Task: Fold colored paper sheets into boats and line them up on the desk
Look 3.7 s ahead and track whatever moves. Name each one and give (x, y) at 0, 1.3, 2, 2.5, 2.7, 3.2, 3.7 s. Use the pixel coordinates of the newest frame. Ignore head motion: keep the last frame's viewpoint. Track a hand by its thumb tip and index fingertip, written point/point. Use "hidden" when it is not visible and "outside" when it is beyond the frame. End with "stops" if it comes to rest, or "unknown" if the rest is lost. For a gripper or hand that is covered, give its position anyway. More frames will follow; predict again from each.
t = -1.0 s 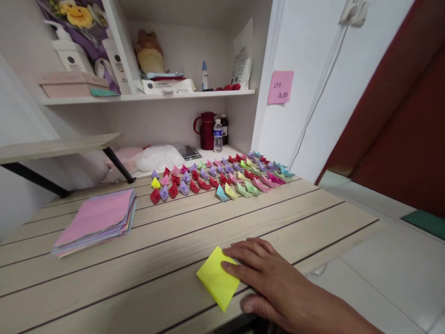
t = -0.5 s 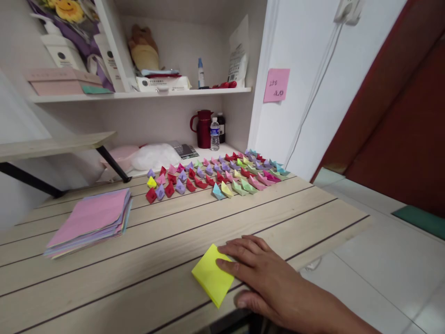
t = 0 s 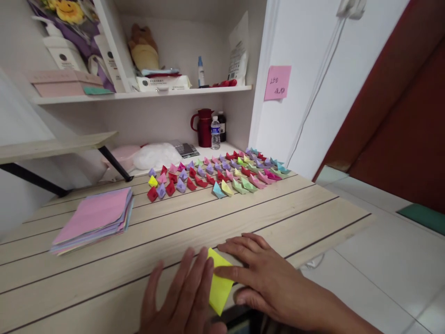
folded yellow paper: (218, 279) (213, 289) (215, 290) (215, 290) (215, 290) (212, 286) (218, 294)
left hand: (220, 320)/(219, 281) (210, 298)/(210, 281) (212, 304)/(217, 279) (204, 282)/(206, 272) (201, 281)/(199, 261) (198, 276)/(197, 249) (201, 312)/(216, 277)
right hand: (236, 306)/(215, 275) (230, 277)/(223, 269) (229, 273)/(229, 270) (225, 276)/(229, 273) (225, 272)/(226, 264) (232, 271)/(206, 267) outside/(211, 276)

